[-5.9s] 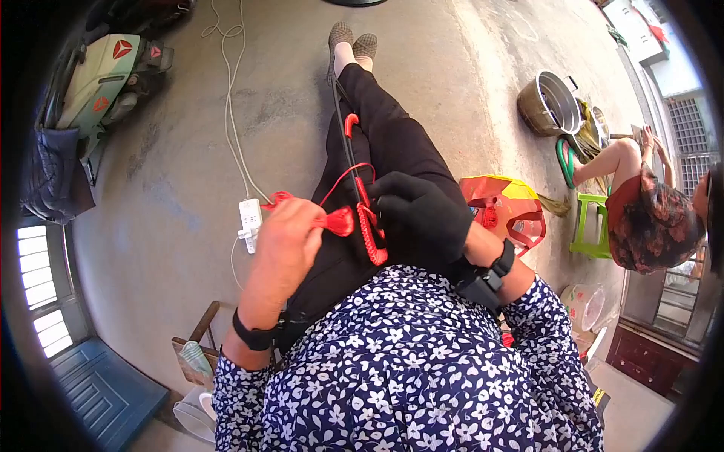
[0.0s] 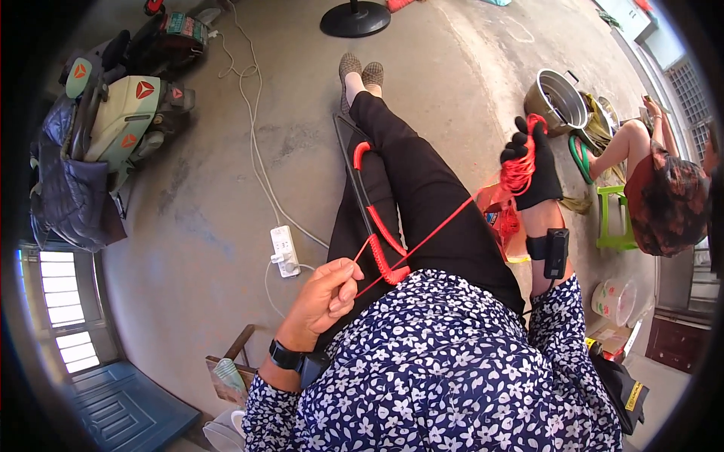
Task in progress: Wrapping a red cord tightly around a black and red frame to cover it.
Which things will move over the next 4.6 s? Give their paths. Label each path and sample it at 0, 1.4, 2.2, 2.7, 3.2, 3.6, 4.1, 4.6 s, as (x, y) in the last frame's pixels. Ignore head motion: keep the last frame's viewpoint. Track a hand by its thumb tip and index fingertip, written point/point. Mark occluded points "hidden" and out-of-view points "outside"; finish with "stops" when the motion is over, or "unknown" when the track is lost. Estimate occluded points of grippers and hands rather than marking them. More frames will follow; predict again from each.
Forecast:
red cord bundle: (520, 165) (203, 270) (362, 231) (296, 190) (398, 208) (531, 234) (411, 253) (439, 213)
black and red hanger frame: (365, 201) (377, 197) (377, 200) (383, 194) (383, 194) (383, 194) (379, 199) (383, 195)
left hand: (348, 254)/(356, 264) (133, 239)/(150, 255) (388, 234)/(368, 216) (305, 205)/(298, 189) (367, 220)/(363, 200) (294, 199)/(340, 189) (282, 309)/(294, 314) (355, 226)/(367, 208)
right hand: (614, 193)/(592, 182) (375, 203)/(371, 170) (472, 257)/(435, 301) (433, 189)/(429, 176) (421, 211)/(419, 193) (519, 192)/(488, 178) (390, 247)/(390, 258) (442, 215)/(442, 198)

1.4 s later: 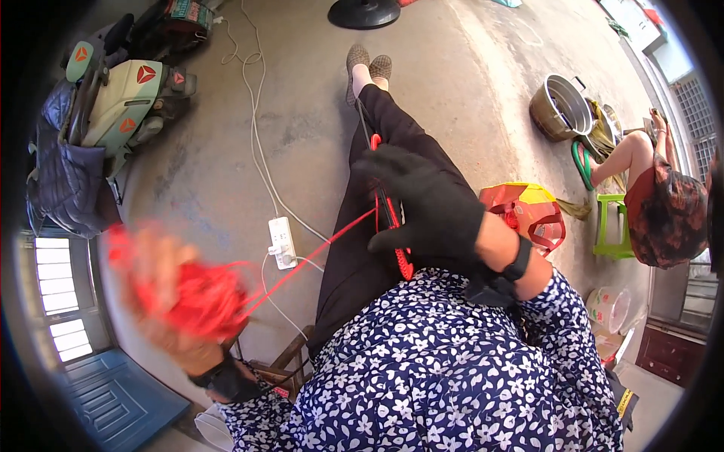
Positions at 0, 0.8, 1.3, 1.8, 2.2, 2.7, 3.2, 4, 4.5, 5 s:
red cord bundle: (198, 294) (360, 234) (290, 193) (399, 210) (541, 239) (413, 256) (440, 214) (177, 265) (351, 229) (307, 218)
left hand: (116, 266)/(137, 281) (389, 236)/(365, 218) (301, 210)/(293, 192) (367, 224)/(362, 202) (290, 204)/(340, 192) (280, 319)/(291, 322) (355, 230)/(365, 210) (113, 241)/(122, 219) (376, 236)/(358, 213) (312, 209)/(305, 195)
right hand: (378, 207)/(373, 171) (498, 273)/(456, 315) (434, 190)/(429, 176) (424, 213)/(421, 194) (529, 197)/(497, 182) (392, 252)/(391, 262) (443, 216)/(443, 199) (376, 211)/(365, 163) (462, 223)/(440, 236) (469, 172)/(464, 160)

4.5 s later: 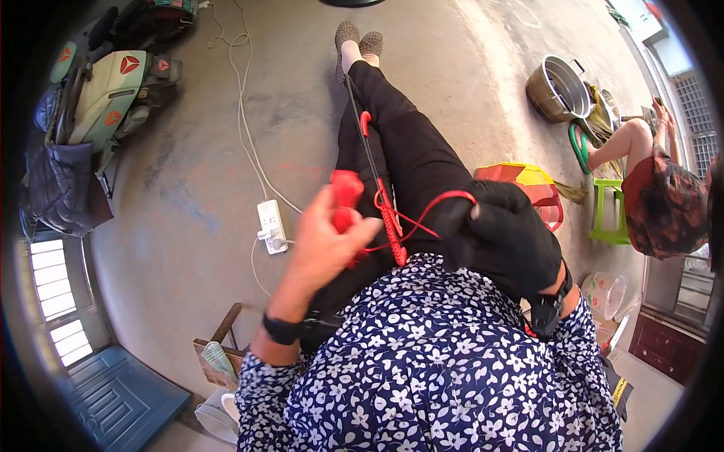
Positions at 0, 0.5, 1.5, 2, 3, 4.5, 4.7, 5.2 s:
red cord bundle: (345, 211) (298, 200) (540, 221) (418, 238) (276, 198) (377, 218) (457, 160) (451, 236)
left hand: (372, 219)/(353, 195) (304, 191)/(297, 175) (273, 178)/(330, 161) (285, 303)/(296, 312) (221, 187)/(243, 174) (363, 221)/(367, 200) (355, 191)/(374, 165) (280, 215)/(318, 205)
right hand: (468, 208)/(443, 221) (473, 153)/(467, 140) (493, 194)/(475, 177) (398, 226)/(388, 238) (402, 172)/(409, 132) (405, 218)/(404, 206) (483, 155)/(466, 136) (431, 215)/(421, 205)

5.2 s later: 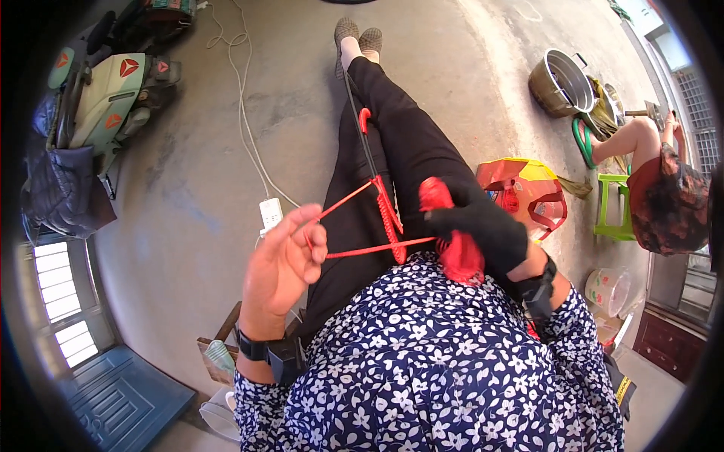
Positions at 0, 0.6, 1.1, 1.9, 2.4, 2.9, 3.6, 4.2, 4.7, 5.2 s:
red cord bundle: (452, 235) (388, 247) (386, 252) (403, 221) (347, 204) (230, 240) (312, 196) (404, 192) (511, 209) (430, 234)
left hand: (276, 217)/(314, 206) (325, 211)/(340, 214) (362, 210)/(369, 214) (364, 213)/(367, 197) (341, 201)/(343, 184) (162, 216)/(193, 187) (323, 204)/(312, 178) (359, 200)/(351, 169) (285, 185)/(337, 166) (274, 220)/(275, 209)
right hand: (431, 214)/(421, 203) (386, 277)/(385, 234) (384, 280)/(386, 241) (423, 225)/(416, 209) (402, 202)/(399, 174) (394, 201)/(382, 198) (445, 149)/(440, 139) (427, 197)/(424, 177) (502, 199)/(494, 173) (405, 212)/(398, 214)

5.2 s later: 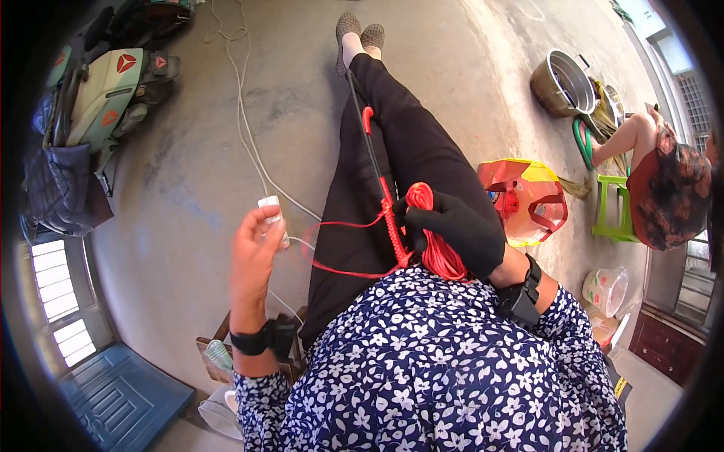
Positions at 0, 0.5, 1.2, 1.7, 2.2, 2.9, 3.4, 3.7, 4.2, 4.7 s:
red cord bundle: (433, 235) (433, 228) (408, 233) (511, 176) (397, 219) (163, 278) (366, 206) (309, 187) (385, 204) (543, 208)
left hand: (277, 218)/(277, 207) (393, 202)/(388, 208) (336, 240)/(340, 247) (292, 219)/(318, 217) (385, 224)/(380, 203) (91, 276)/(104, 235) (389, 220)/(369, 195) (316, 194)/(311, 178) (369, 202)/(363, 178) (267, 175)/(319, 161)
right hand: (408, 213)/(401, 214) (408, 209)/(399, 204) (386, 246)/(389, 247) (519, 139)/(499, 132) (410, 229)/(405, 209) (385, 199)/(369, 181) (462, 241)/(475, 241) (465, 148)/(461, 135) (422, 210)/(419, 189) (513, 199)/(501, 182)

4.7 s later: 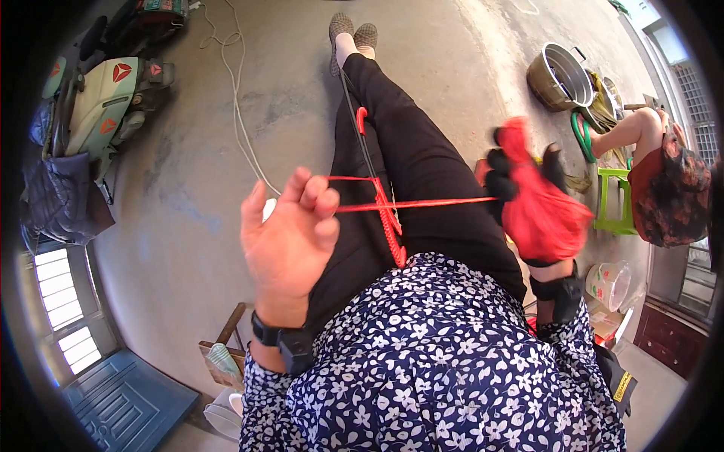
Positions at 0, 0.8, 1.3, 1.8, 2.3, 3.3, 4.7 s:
red cord bundle: (537, 203) (465, 187) (369, 209) (125, 303) (156, 260) (334, 205) (439, 220)
black and red hanger frame: (372, 175) (372, 175) (372, 175) (368, 181) (348, 175) (360, 176) (368, 175)
left hand: (253, 184)/(300, 168) (293, 195)/(309, 175) (370, 219)/(372, 211) (83, 284)/(86, 273) (117, 226)/(127, 234) (357, 203)/(340, 184) (218, 231)/(252, 218)
right hand: (506, 195)/(492, 178) (467, 150)/(459, 137) (388, 223)/(381, 198) (344, 201)/(332, 178) (373, 196)/(365, 198) (485, 141)/(470, 143) (425, 214)/(418, 204)

